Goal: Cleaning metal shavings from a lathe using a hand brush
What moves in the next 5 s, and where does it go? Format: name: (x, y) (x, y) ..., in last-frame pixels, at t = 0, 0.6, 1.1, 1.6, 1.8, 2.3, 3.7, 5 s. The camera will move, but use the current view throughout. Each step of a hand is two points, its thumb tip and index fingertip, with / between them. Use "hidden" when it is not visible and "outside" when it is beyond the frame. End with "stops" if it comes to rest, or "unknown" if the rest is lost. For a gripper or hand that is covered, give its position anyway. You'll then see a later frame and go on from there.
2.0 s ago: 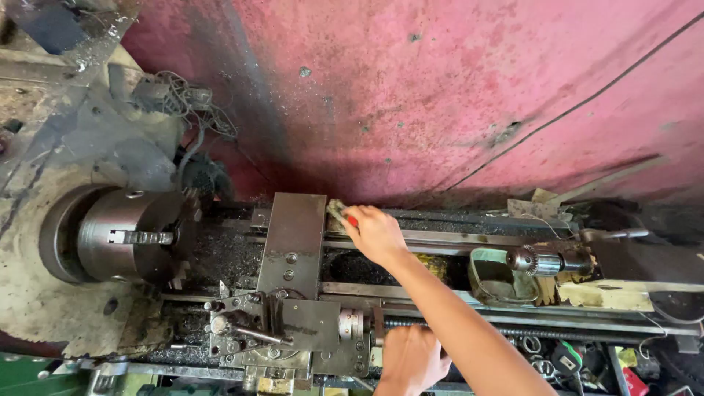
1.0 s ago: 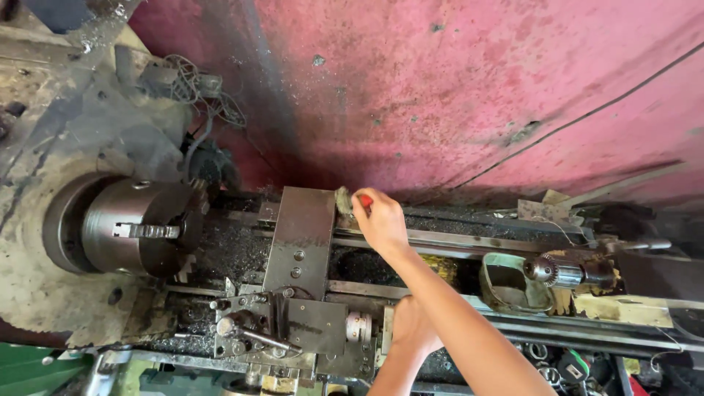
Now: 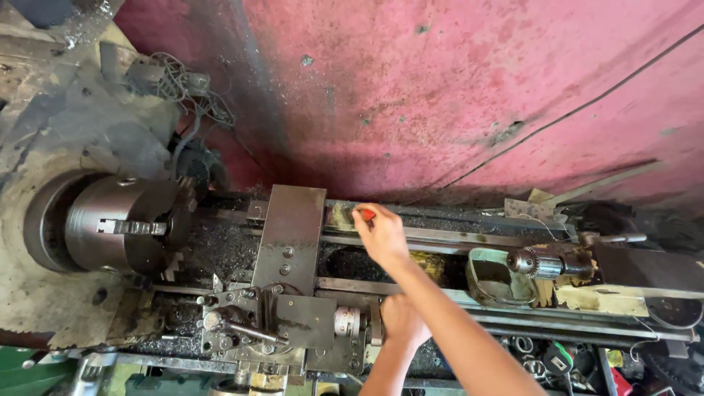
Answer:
red-handled brush: (356, 215) (343, 218) (344, 225) (342, 241) (348, 227) (366, 226) (382, 325) (369, 356)
left hand: (430, 316)/(420, 320) (406, 354)/(397, 356) (371, 389)/(365, 391) unknown
right hand: (357, 214)/(356, 212) (340, 217)/(341, 219) (344, 219)/(345, 224) (342, 229)/(346, 235) (346, 225)/(345, 224) (368, 223)/(366, 226) (386, 334)/(385, 327) (385, 336)/(383, 328)

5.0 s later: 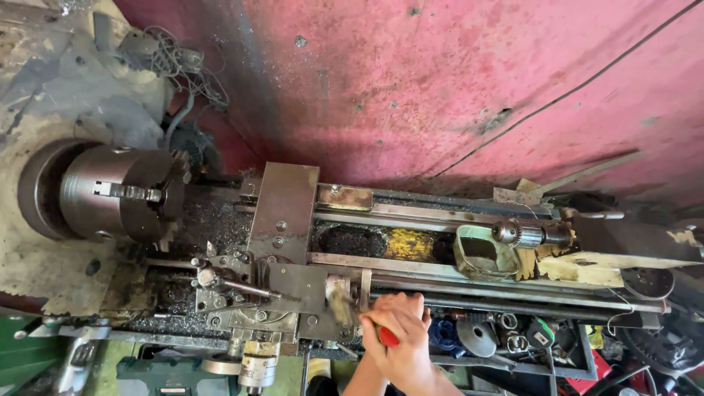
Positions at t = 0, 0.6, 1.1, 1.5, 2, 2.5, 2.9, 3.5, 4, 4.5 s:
red-handled brush: (363, 319) (376, 281) (361, 297) (361, 291) (364, 313) (369, 300) (371, 298) (371, 309) (364, 305) (365, 303)
left hand: (362, 312)/(356, 316) (376, 284)/(376, 298) (369, 284)/(361, 294) (379, 287)/(371, 285) (377, 299)/(374, 292) (433, 279)/(421, 288) (417, 278)/(417, 281) (416, 286)/(406, 285) (420, 280)/(406, 293) (416, 270)/(407, 286)
right hand: (378, 300)/(377, 293) (383, 283)/(381, 277) (368, 288)/(369, 284) (366, 290)/(368, 288) (367, 305)/(372, 305) (371, 303)/(373, 295) (373, 301)/(374, 293) (373, 310)/(373, 305) (367, 308)/(369, 303) (367, 307)/(369, 300)

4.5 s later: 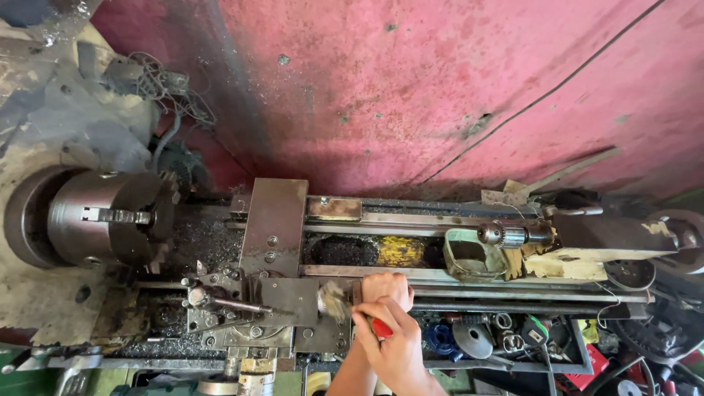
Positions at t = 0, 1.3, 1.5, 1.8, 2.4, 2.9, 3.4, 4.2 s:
red-handled brush: (355, 312) (424, 260) (462, 263) (479, 270) (485, 267) (492, 264) (479, 253) (490, 268)
metal lathe crank handle: (356, 295) (357, 303) (358, 303) (356, 304) (345, 302) stops
left hand: (406, 276)/(399, 292) (405, 276)/(396, 295) (395, 278)/(397, 294) (400, 276)/(394, 272) (379, 295)/(376, 299) (377, 283)/(380, 298) (396, 268)/(392, 290) (416, 279)/(387, 304)
right hand: (358, 316)/(359, 309) (429, 274)/(430, 263) (466, 274)/(470, 264) (480, 280)/(481, 267) (487, 273)/(487, 265) (493, 272)/(494, 264) (481, 259)/(484, 253) (490, 276)/(491, 268)

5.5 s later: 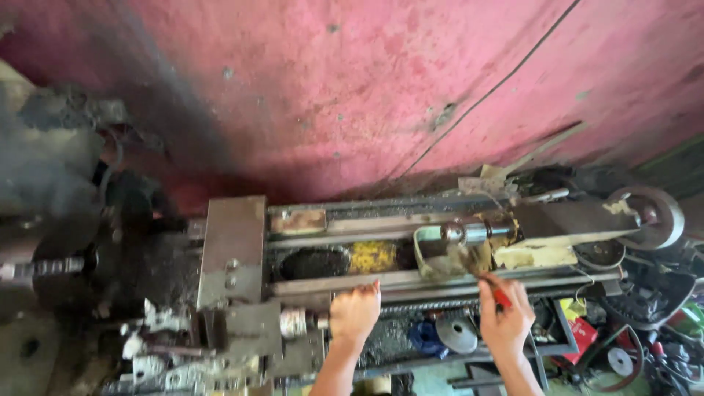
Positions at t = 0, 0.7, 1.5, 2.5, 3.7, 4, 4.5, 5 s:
red-handled brush: (482, 275) (533, 256) (528, 248) (542, 266) (531, 249) (528, 241) stops
left hand: (379, 285)/(367, 309) (377, 309)/(363, 311) (380, 301)/(364, 312) (379, 307)/(364, 318) (381, 308)/(364, 317) (383, 308)/(364, 313) (379, 295)/(366, 306) (379, 284)/(368, 299)
right hand: (485, 287)/(485, 278) (552, 265)/(548, 259) (543, 256)/(539, 252) (568, 267)/(562, 266) (548, 253)/(546, 252) (541, 249)/(539, 247) (551, 250)/(547, 249) (551, 243)/(544, 243)

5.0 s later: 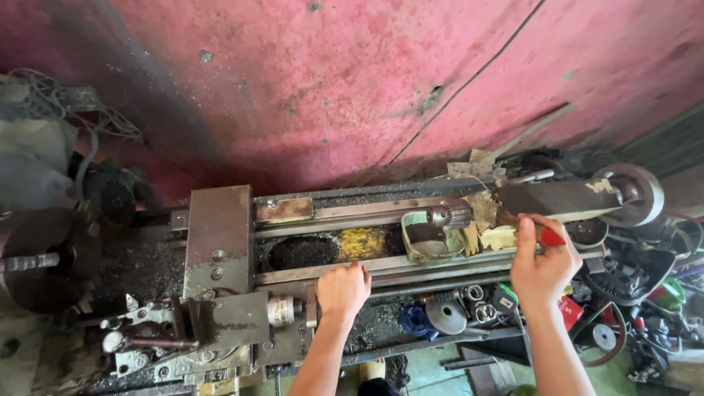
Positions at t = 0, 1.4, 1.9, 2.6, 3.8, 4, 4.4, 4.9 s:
red-handled brush: (512, 220) (507, 214) (505, 211) (503, 206) (506, 216) (499, 220) (506, 229) (504, 231)
left hand: (366, 271)/(356, 286) (353, 271)/(347, 290) (356, 285)/(348, 294) (363, 306)/(343, 313) (359, 291)/(350, 299) (364, 284)/(353, 296) (367, 272)/(355, 284) (372, 310)/(358, 321)
right hand: (531, 221)/(524, 222) (523, 216)/(520, 215) (518, 209)/(517, 208) (515, 208)/(516, 207) (521, 214)/(518, 214) (512, 222)/(508, 221) (518, 228)/(516, 227) (522, 238)/(519, 233)

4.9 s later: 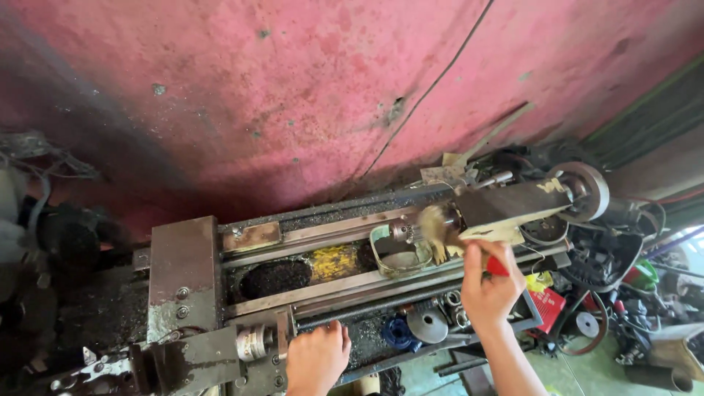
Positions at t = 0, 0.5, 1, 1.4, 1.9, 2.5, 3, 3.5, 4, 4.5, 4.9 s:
red-handled brush: (458, 241) (459, 243) (447, 239) (422, 236) (425, 231) (428, 233) (434, 231) (447, 232) (459, 226) (469, 229) (474, 224)
left hand: (345, 329)/(333, 341) (346, 319)/(330, 336) (347, 300)/(331, 311) (345, 278)/(329, 296) (341, 281)/(330, 298) (347, 308)/(339, 319) (347, 302)/(334, 301) (346, 298)/(333, 297) (346, 299)/(332, 302) (346, 299)/(331, 298) (346, 299)/(332, 295)
right hand: (475, 247)/(472, 242) (472, 251)/(472, 247) (460, 245)/(460, 240) (433, 242)/(432, 237) (431, 230)/(433, 228) (434, 231)/(435, 228) (444, 230)/(443, 226) (466, 227)/(465, 225) (477, 225)/(472, 224) (477, 228)/(479, 227) (487, 226)/(485, 226)

